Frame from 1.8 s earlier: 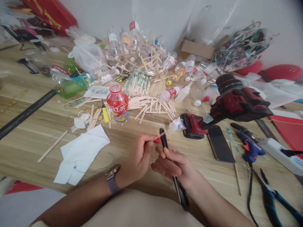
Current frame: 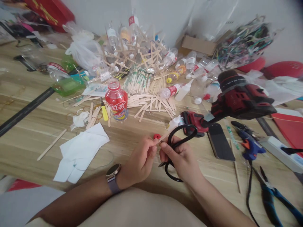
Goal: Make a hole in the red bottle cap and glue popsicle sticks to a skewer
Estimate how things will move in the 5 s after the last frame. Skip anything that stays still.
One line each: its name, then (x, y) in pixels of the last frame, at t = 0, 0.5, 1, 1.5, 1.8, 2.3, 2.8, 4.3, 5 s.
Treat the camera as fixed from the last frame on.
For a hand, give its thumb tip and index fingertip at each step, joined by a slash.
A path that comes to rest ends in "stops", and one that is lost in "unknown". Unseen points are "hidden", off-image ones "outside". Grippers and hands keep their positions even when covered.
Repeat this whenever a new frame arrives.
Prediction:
black scissors: (171, 155) (171, 163) (182, 146) (180, 153) (175, 151) (172, 158) (167, 154) (175, 161) (172, 155)
left hand: (154, 147)/(159, 148) (155, 142)/(159, 145) (158, 142)/(159, 150) (159, 142)/(158, 148) (156, 140)/(157, 144) (157, 137)/(160, 140) (159, 143)/(158, 143) (158, 143)/(164, 146) (161, 142)/(163, 144)
right hand: (160, 142)/(162, 151) (162, 144)/(162, 155) (163, 143)/(163, 153) (166, 143)/(164, 147) (162, 145)/(163, 157) (167, 143)/(163, 141) (165, 142)/(162, 139) (162, 146)/(165, 155) (167, 142)/(163, 143)

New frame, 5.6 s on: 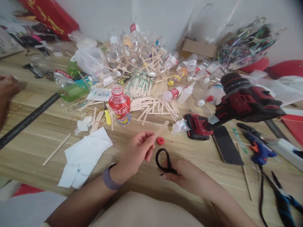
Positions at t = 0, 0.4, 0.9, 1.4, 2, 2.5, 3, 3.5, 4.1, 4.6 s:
wooden popsicle stick: (158, 132) (167, 146) (177, 138) (177, 145) (172, 145) (171, 144) (175, 141) (165, 149) (162, 154) (163, 157)
thin bamboo skewer: hidden hidden hidden hidden hidden (172, 76) hidden (135, 190) (132, 187) (128, 193)
left hand: (157, 135)/(155, 141) (161, 143)/(157, 151) (153, 138)/(154, 141) (157, 121)/(156, 124) unknown
right hand: (165, 173)/(167, 175) (178, 154)/(176, 147) (185, 147)/(181, 140) (183, 147)/(184, 153) (180, 149)/(181, 154) (179, 148)/(180, 153) (180, 148)/(177, 152) (170, 157)/(165, 159) (168, 162)/(164, 163) (170, 168)/(168, 173)

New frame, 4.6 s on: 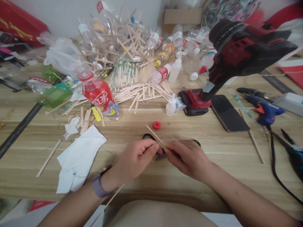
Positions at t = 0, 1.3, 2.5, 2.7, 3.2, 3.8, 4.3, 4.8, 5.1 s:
wooden popsicle stick: (159, 139) (158, 144) (158, 142) (159, 138) (159, 143) (160, 151) (159, 146) (162, 145) (159, 142)
thin bamboo skewer: (124, 185) (119, 193) (119, 194) (138, 178) (137, 182) (123, 190) (134, 177) (136, 178) (123, 193)
left hand: (161, 145)/(162, 155) (160, 150)/(159, 163) (159, 146)/(158, 158) (160, 144)/(160, 156) (163, 148)/(161, 161) (165, 155)/(161, 165) (159, 151)/(158, 166) (162, 149)/(164, 161) (162, 146)/(162, 153)
right hand: (167, 149)/(166, 155) (166, 154)/(164, 158) (164, 150)/(160, 152) (164, 143)/(162, 144) (167, 147)/(162, 146) (165, 154)/(164, 153) (162, 149)/(162, 155) (165, 146)/(164, 154) (163, 146)/(157, 149)

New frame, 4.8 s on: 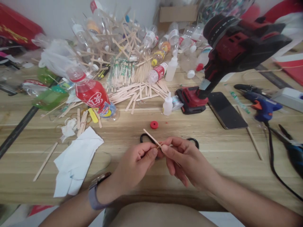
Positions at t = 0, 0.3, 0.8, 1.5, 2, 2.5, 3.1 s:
wooden popsicle stick: (158, 144) (156, 142) (155, 145) (160, 146) (188, 110) (160, 148) (142, 124)
thin bamboo skewer: (133, 179) (119, 195) (126, 192) (124, 193) (120, 187) (115, 174) (114, 173)
left hand: (159, 148)/(161, 161) (158, 146)/(159, 153) (162, 149)/(156, 159) (165, 153)/(159, 165) (154, 139)/(153, 145) (138, 130)/(143, 117) (137, 129)/(138, 135)
right hand: (161, 146)/(161, 153) (159, 146)/(154, 149) (161, 147)/(158, 150) (168, 146)/(160, 157) (195, 126)/(191, 120) (157, 147)/(161, 151) (163, 152)/(164, 150)

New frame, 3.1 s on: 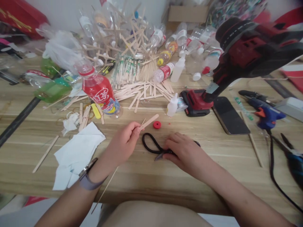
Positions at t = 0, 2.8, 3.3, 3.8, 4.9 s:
black scissors: (165, 151) (160, 158) (160, 155) (164, 143) (166, 146)
wooden popsicle stick: (146, 124) (157, 135) (158, 134) (159, 132) (155, 135)
thin bamboo skewer: (116, 170) (133, 136) stops
left hand: (141, 128)/(141, 134) (150, 148)/(155, 145) unknown
right hand: (165, 153)/(165, 150) (168, 149)/(158, 146) (166, 147)/(158, 148) (162, 144)/(161, 153) (161, 144)/(158, 146)

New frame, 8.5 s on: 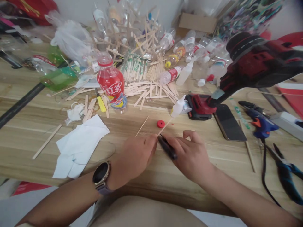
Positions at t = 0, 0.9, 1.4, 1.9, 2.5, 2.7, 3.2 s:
black scissors: (168, 147) (175, 157) (172, 151) (171, 147) (174, 158) (181, 171) (197, 141)
left hand: (153, 143)/(153, 144) (159, 136)/(157, 145) (158, 140)/(155, 149) unknown
right hand: (168, 141)/(163, 142) (178, 140)/(169, 136) (179, 137)/(170, 136) (174, 137)/(166, 138) (163, 139)/(165, 156) (166, 141)/(164, 153) (178, 140)/(175, 145)

